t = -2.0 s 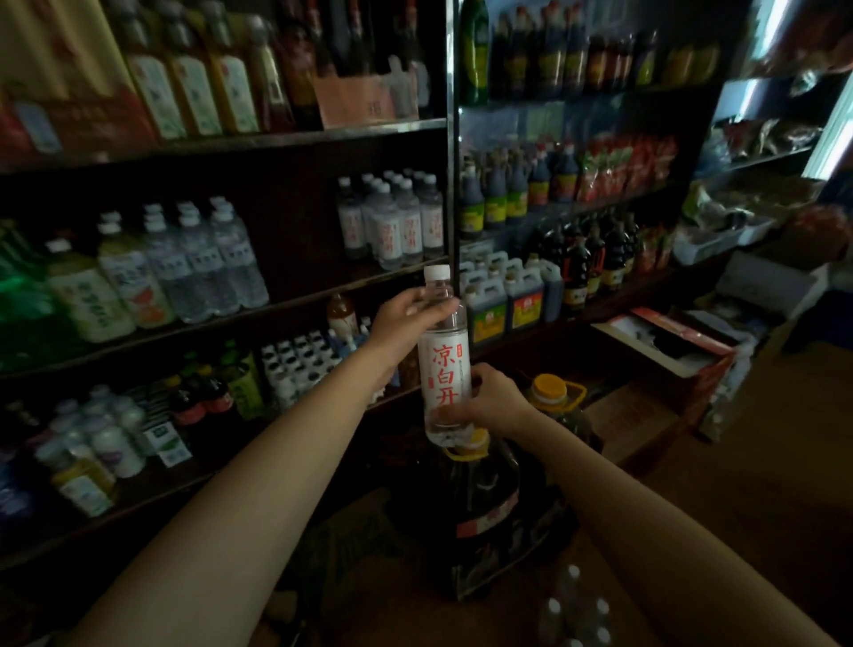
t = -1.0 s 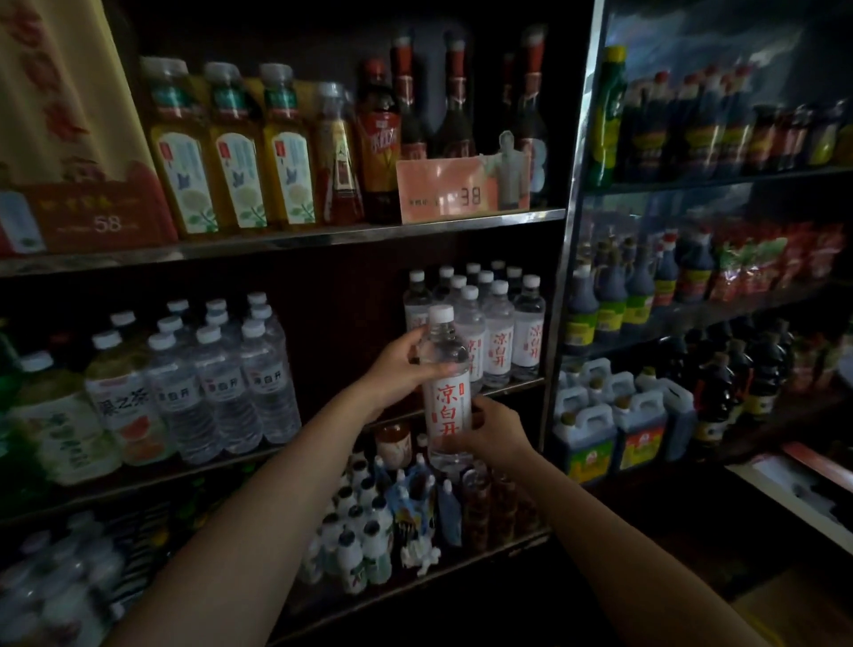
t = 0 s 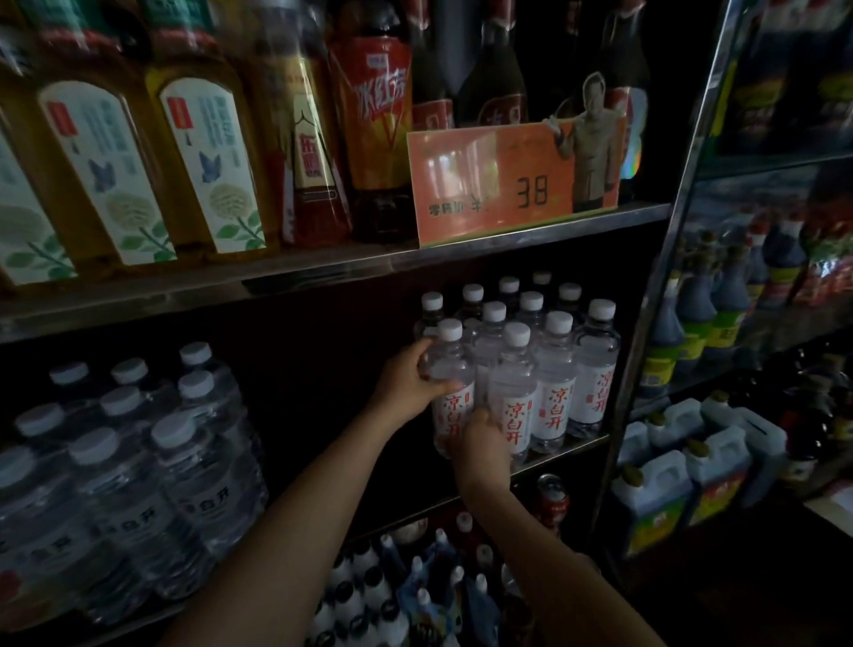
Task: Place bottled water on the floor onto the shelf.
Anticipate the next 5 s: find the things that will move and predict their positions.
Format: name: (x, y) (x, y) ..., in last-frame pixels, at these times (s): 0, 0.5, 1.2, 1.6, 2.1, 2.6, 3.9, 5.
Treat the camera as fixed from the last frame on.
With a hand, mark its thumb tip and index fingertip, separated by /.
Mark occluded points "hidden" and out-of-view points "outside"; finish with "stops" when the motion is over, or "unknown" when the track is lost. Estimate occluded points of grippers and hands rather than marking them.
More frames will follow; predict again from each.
clear water bottle with white cap and red lettering: (452, 390) (450, 378) (444, 365) stops
left hand: (463, 386)/(447, 343) (466, 373)/(445, 336) (469, 468)/(448, 443) outside outside outside outside unknown
right hand: (449, 435)/(468, 421) (457, 425)/(469, 409) (555, 537)/(568, 505) outside outside outside outside outside

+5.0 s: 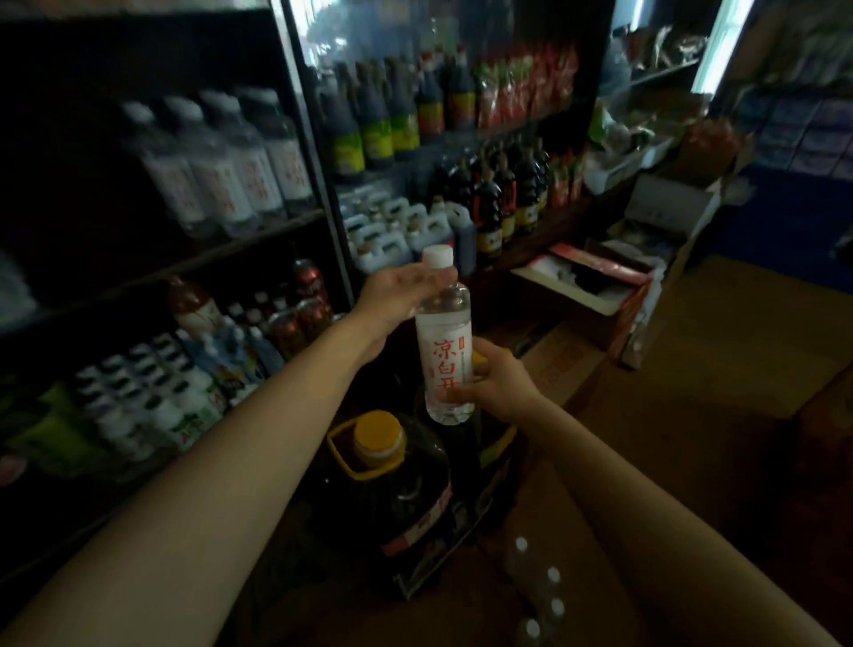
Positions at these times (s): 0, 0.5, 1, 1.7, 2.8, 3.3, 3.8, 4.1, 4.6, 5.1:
clear water bottle with white cap and red lettering: (445, 339) (291, 226) (192, 190) (198, 200) (181, 187) (189, 185) stops
left hand: (458, 275)/(451, 277) (287, 189)/(271, 157) (170, 154)/(164, 126) (179, 165)/(159, 139) (171, 169)/(127, 141) (331, 252)/(292, 220) (507, 394)/(482, 357) (520, 520)/(513, 485) (518, 566)/(509, 528) (526, 558)/(521, 537)
right hand: (443, 395)/(452, 347) (289, 285)/(304, 243) (186, 229)/(211, 205) (197, 222)/(210, 207) (237, 196)/(256, 196) (386, 268)/(410, 259) (560, 403)/(575, 400) (567, 508)/(578, 504) (540, 555)/(551, 543) (545, 556)/(561, 543)

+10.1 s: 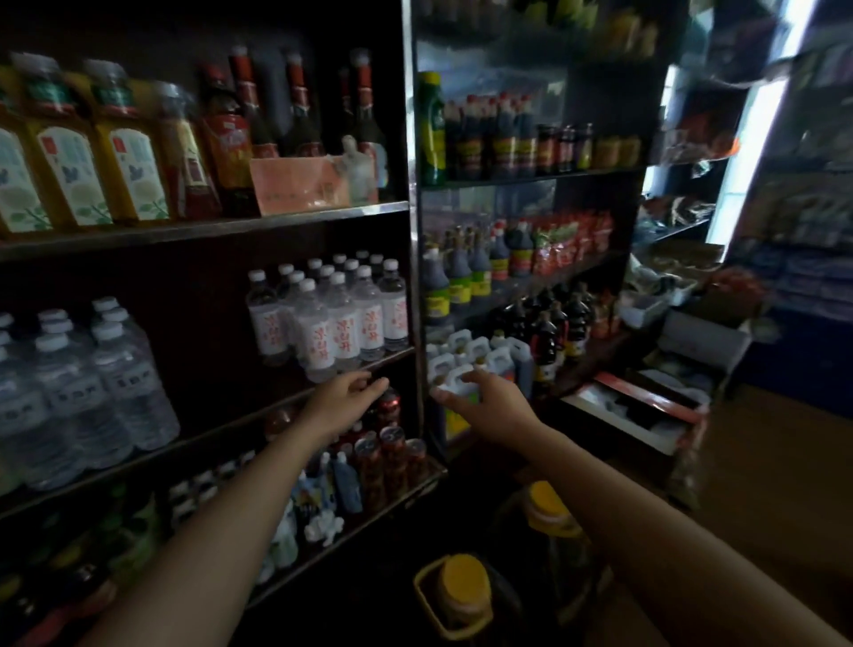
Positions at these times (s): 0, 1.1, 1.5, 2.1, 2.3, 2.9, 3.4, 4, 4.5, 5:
clear water bottle with white cap and red lettering: hidden outside outside outside outside outside (610, 566) (373, 412) (286, 357) (267, 344)
left hand: (388, 377)/(377, 377) outside outside outside outside (608, 633)/(603, 636) (587, 476)/(576, 488) (378, 380)/(369, 354) (298, 344)/(285, 318) (279, 334)/(262, 311)
right hand: (439, 390)/(462, 377) outside outside outside outside outside (586, 636)/(583, 581) (372, 479)/(385, 448) (283, 409)/(305, 380) (269, 386)/(285, 363)

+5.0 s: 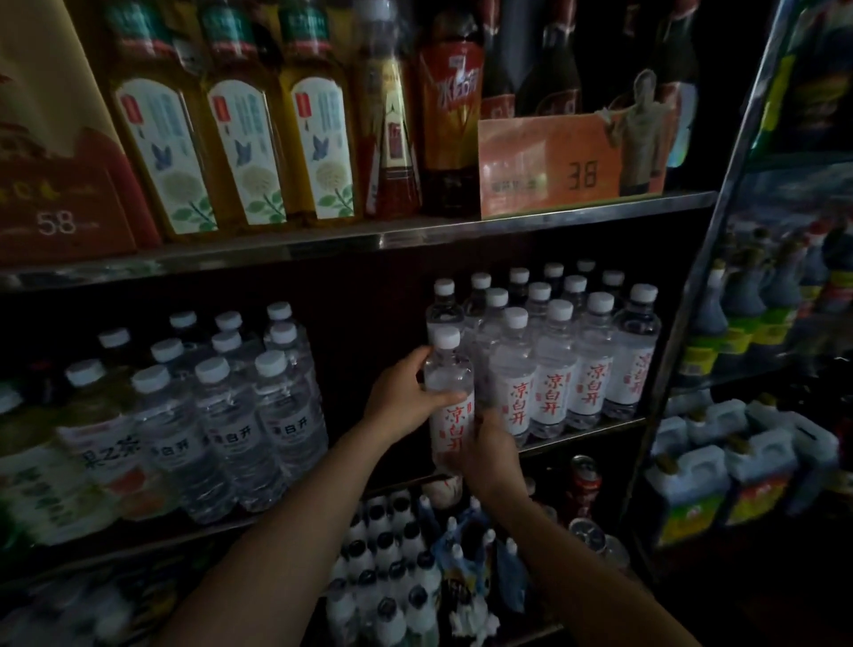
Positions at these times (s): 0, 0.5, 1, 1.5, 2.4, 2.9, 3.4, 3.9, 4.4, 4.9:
clear water bottle with white cap and red lettering: (450, 403) (452, 369) (455, 360) (451, 341) stops
left hand: (470, 395)/(450, 349) (466, 366)/(449, 322) (477, 352)/(455, 314) (439, 374)/(408, 344) outside outside outside outside outside unknown
right hand: (443, 455)/(466, 424) (461, 408)/(472, 388) (459, 415)/(480, 379) (486, 451)/(499, 419) outside outside outside outside outside unknown

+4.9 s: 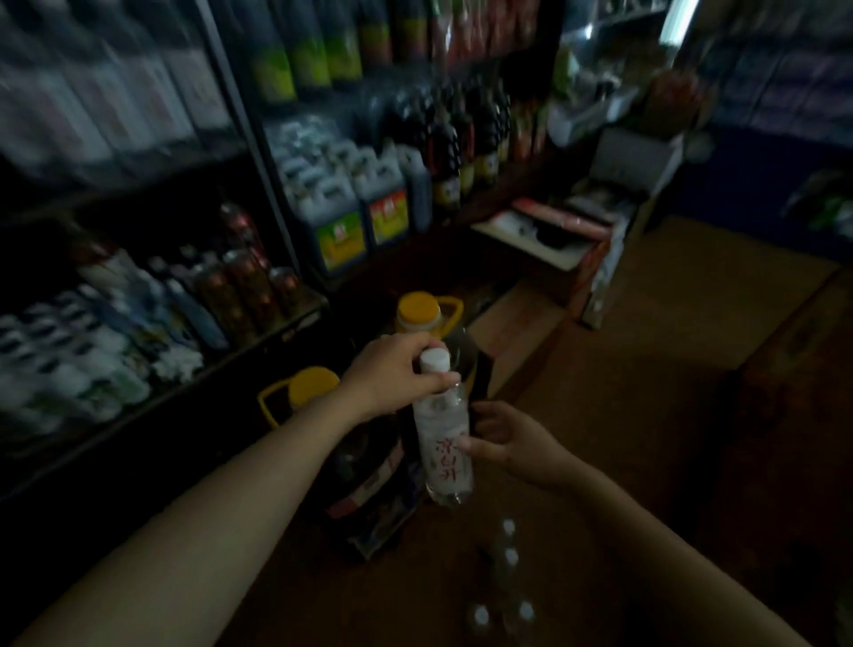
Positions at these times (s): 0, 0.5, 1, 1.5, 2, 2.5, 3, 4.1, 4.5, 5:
clear water bottle with white cap and red lettering: (443, 430) (292, 73) outside outside (23, 142) (33, 134) (17, 126) (27, 126) (27, 126) hidden
left hand: (462, 376)/(450, 360) outside outside outside outside outside outside (260, 267)/(229, 242) (468, 427)/(433, 384) (497, 526)/(488, 493)
right hand: (459, 441)/(468, 404) (290, 254)/(336, 187) outside/(23, 112) outside outside/(32, 130) (9, 155)/(41, 136) (23, 143)/(44, 122) (344, 276)/(389, 247) (541, 431)/(563, 408) (539, 519)/(556, 502)

